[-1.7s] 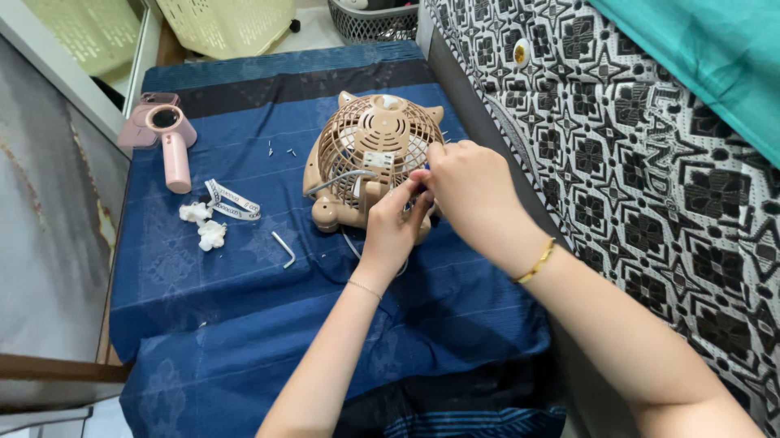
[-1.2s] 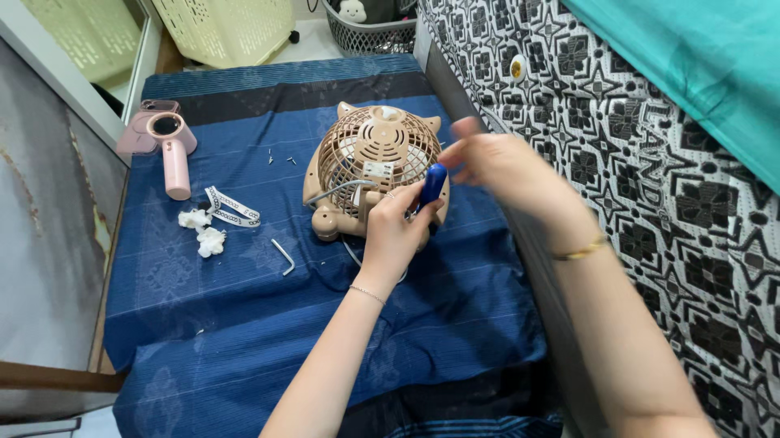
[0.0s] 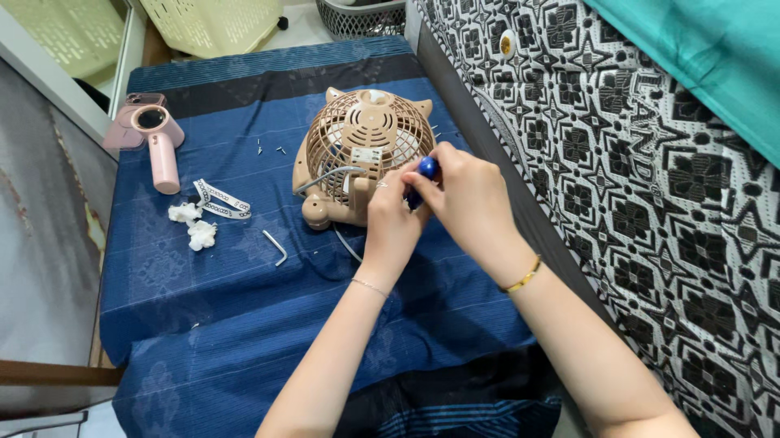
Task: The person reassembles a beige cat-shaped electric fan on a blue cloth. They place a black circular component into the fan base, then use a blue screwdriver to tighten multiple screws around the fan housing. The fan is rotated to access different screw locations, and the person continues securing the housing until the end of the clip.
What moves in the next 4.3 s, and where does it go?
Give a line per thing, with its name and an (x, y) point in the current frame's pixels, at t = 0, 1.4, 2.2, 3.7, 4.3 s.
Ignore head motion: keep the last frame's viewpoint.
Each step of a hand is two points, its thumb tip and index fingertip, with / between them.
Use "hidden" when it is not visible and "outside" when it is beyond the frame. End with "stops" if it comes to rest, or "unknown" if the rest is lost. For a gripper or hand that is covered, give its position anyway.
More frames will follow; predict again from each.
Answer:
blue screwdriver: (420, 179) (416, 182) (430, 150) (260, 247) (260, 247)
silver L-shaped hex key: (277, 246) (277, 246) (277, 246) (373, 244) (436, 176)
left hand: (432, 196)/(416, 159) (398, 225)/(410, 227) (380, 239)/(381, 242) (361, 254)/(350, 246) (429, 253)/(430, 214)
right hand: (409, 175)/(435, 168) (411, 172)/(413, 145) (428, 109)/(460, 103) (376, 239)/(366, 230) (438, 175)/(434, 172)

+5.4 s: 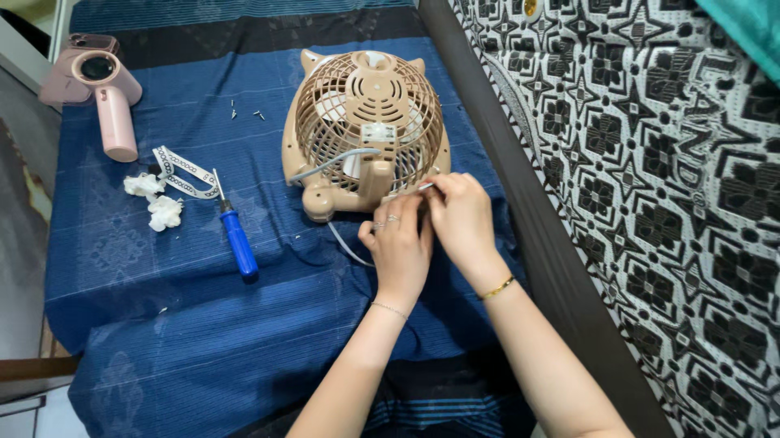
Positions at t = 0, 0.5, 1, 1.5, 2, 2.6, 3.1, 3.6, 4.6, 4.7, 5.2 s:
silver L-shaped hex key: (425, 187) (405, 190) (408, 189) (400, 188) (406, 189) (410, 193) (413, 197) (416, 193) (422, 186) (424, 187) hidden
left hand: (428, 218)/(419, 198) (413, 206)/(404, 204) (415, 204)/(403, 196) (409, 208)/(403, 204) (410, 206)/(405, 204) (406, 205)/(403, 200) (410, 205)/(404, 205) (410, 208)/(401, 204) (411, 201)/(404, 201) (411, 201)/(404, 200) (406, 195)/(399, 197)
right hand: (428, 188)/(427, 185) (414, 194)/(412, 185) (408, 184)/(411, 190) (427, 199)/(402, 181) (413, 198)/(413, 182) (408, 191)/(419, 197) (421, 212)/(423, 200) (395, 197)/(427, 198) (414, 192)/(423, 184) (413, 191)/(431, 187) (410, 189)/(425, 194)

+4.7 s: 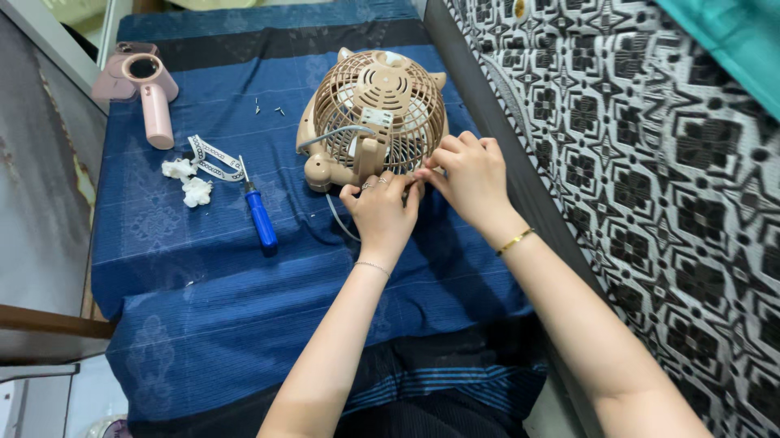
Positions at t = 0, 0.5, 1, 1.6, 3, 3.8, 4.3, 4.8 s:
silver L-shaped hex key: (428, 169) hidden hidden hidden (417, 181) stops
left hand: (417, 184)/(410, 184) (412, 180)/(406, 182) (412, 181)/(408, 180) (413, 185)/(404, 180) (414, 189)/(411, 187) (423, 200)/(399, 194) (423, 196)/(405, 192) (419, 208)/(404, 193)
right hand: (418, 174)/(434, 170) (416, 174)/(430, 178) (422, 180)/(426, 176) (398, 169)/(419, 174) (429, 190)/(421, 179) (415, 167)/(417, 170) (429, 181)/(425, 167) (422, 192)/(422, 188)

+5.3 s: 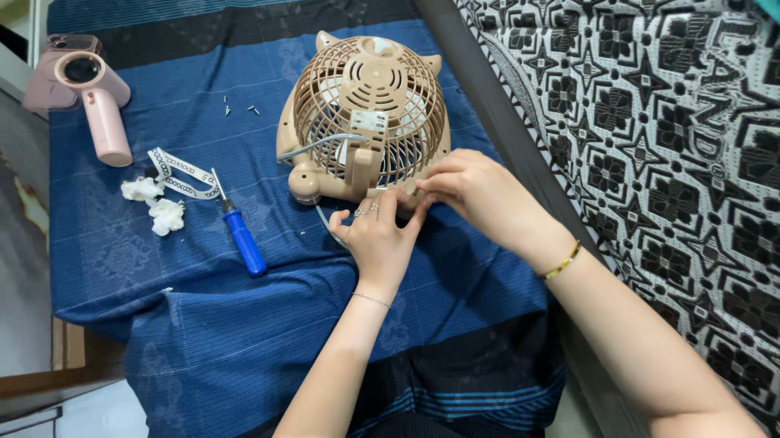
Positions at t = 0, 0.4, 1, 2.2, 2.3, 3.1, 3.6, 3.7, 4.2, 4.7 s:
silver L-shaped hex key: (418, 190) hidden hidden hidden hidden hidden (409, 189) (409, 191) (404, 178) (409, 175)
right hand: (430, 200)/(421, 187) (405, 183)/(416, 185) (431, 188)/(418, 173) (424, 199)/(415, 182) (421, 199)/(412, 184) (422, 195)/(420, 185) (433, 202)/(412, 183) (430, 201)/(412, 183) (407, 174)/(410, 175) (440, 181)/(417, 168)

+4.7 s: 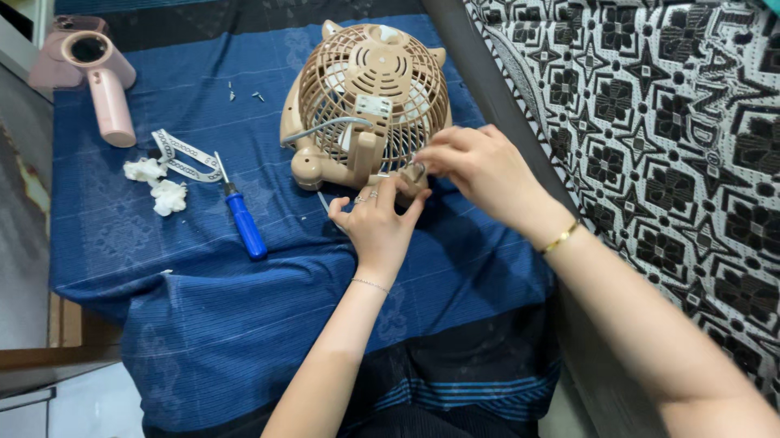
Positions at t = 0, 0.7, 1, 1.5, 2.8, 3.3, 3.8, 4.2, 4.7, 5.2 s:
right hand: (443, 170)/(421, 156) (422, 176)/(421, 161) (428, 176)/(431, 169) (430, 191)/(430, 171) (410, 159)/(430, 148) (427, 170)/(444, 166) (434, 187)/(433, 179) (433, 186)/(416, 171) (399, 164)/(418, 166) (415, 168)/(422, 164)

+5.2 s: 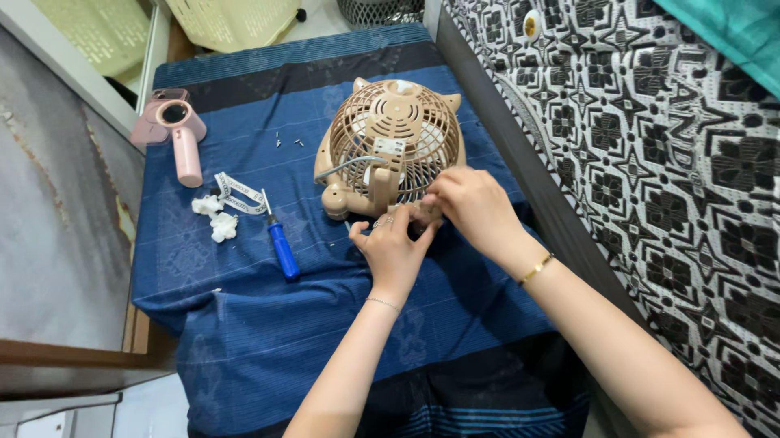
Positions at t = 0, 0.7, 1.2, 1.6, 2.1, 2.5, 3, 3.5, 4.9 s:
silver L-shaped hex key: (428, 200) (428, 204) (428, 207) (413, 201) (432, 197) (434, 195) (427, 205) hidden (322, 224)
left hand: (436, 222)/(416, 217) (430, 227)/(415, 216) (437, 223)/(416, 218) (432, 223)/(413, 215) (433, 224)/(415, 216) (436, 221)/(417, 216) (438, 225)/(417, 223) (436, 230)/(420, 217) (270, 251)/(269, 258)
right hand: (431, 200)/(438, 196) (434, 220)/(433, 216) (432, 217)/(434, 206) (412, 191)/(432, 196) (432, 182)/(432, 200) (444, 203)/(440, 188) (452, 216)/(436, 208) (445, 219)/(445, 211) (332, 224)/(339, 215)

